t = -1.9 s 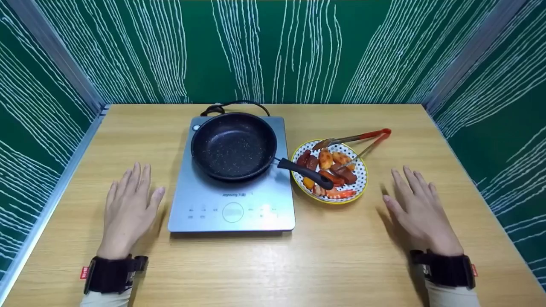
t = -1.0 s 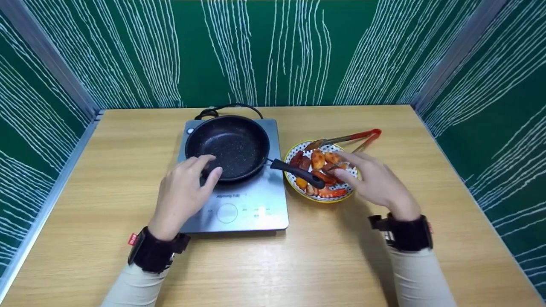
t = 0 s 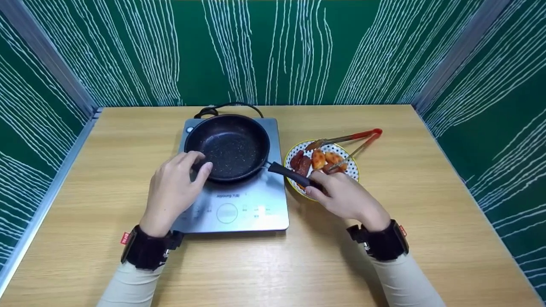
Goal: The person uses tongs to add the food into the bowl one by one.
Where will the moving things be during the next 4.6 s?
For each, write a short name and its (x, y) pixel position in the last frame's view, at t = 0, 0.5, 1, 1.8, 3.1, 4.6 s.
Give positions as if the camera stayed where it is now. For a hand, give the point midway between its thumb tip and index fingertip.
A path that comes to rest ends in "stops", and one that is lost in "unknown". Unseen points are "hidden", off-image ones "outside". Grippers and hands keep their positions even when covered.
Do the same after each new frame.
left hand: (219, 159) (216, 163) (220, 173) (260, 197) (236, 198) (199, 186)
right hand: (319, 188) (311, 202) (293, 218) (323, 180) (360, 159) (362, 159)

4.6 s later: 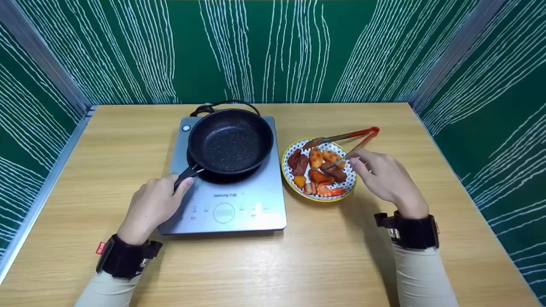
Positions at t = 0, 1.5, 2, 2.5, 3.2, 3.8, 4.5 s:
metal tongs with red handle: (350, 141) (346, 141) (355, 149) (361, 150) (379, 180) (376, 184) (374, 183)
right hand: (360, 158) (361, 141) (370, 149) (375, 158) (386, 184) (384, 188) (380, 187)

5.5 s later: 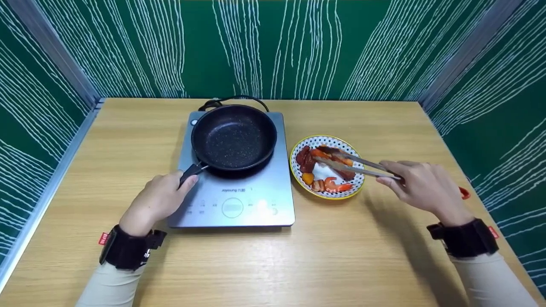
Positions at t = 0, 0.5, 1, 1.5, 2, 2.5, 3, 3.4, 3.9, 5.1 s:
metal tongs with red handle: (382, 171) (330, 137) (290, 130) (274, 124) (280, 122) (308, 122) (372, 156) (395, 180) (399, 187) (395, 185)
red-orange chicken drumstick: (322, 155) (269, 123) (241, 123) (227, 125) stops
right hand: (387, 173) (337, 140) (299, 132) (283, 126) (291, 123) (316, 123) (376, 155) (398, 180) (404, 189) (399, 190)

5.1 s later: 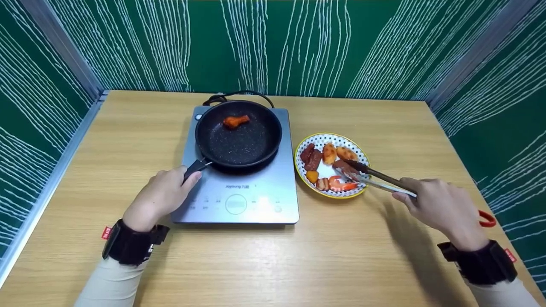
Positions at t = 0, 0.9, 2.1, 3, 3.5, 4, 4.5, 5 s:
metal tongs with red handle: (401, 186) (378, 161) (272, 133) (284, 133) (330, 131) (373, 147) (392, 159) (399, 173)
brown rectangular meat piece: (346, 169) (316, 141) (224, 130) stops
right hand: (405, 191) (382, 163) (280, 133) (292, 132) (337, 130) (376, 145) (397, 159) (403, 172)

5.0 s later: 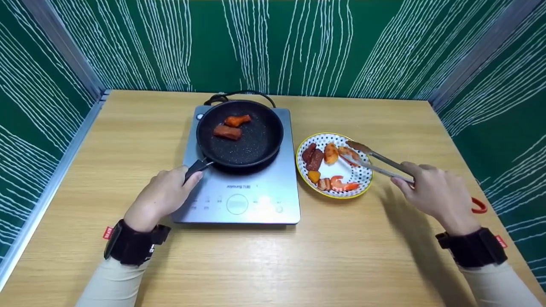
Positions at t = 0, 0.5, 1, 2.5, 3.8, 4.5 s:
metal tongs with red handle: (401, 173) (400, 175) (399, 177) (366, 149) (292, 126) (298, 127)
golden chicken wing: (349, 155) (349, 155) (351, 157) (311, 128) (253, 125) (252, 126)
right hand: (405, 172) (407, 177) (405, 179) (375, 150) (304, 124) (309, 127)

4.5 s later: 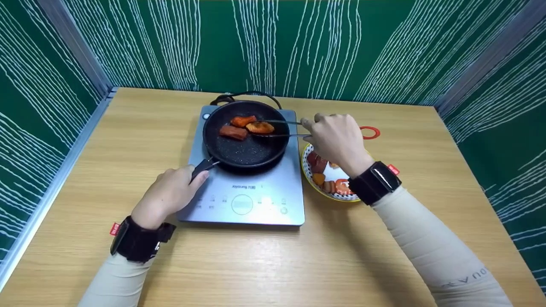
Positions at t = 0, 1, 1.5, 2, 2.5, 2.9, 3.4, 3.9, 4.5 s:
metal tongs with red handle: (305, 130) (320, 131) (378, 158) (392, 182) (392, 184) (391, 186) (388, 182) (390, 183) (383, 169)
golden chicken wing: (336, 158) (336, 158) (336, 158) (336, 158) (337, 156) (339, 154) (341, 154) (347, 157) (333, 142)
right hand: (316, 129) (328, 131) (382, 155) (397, 179) (400, 184) (399, 184) (396, 182) (398, 184) (389, 168)

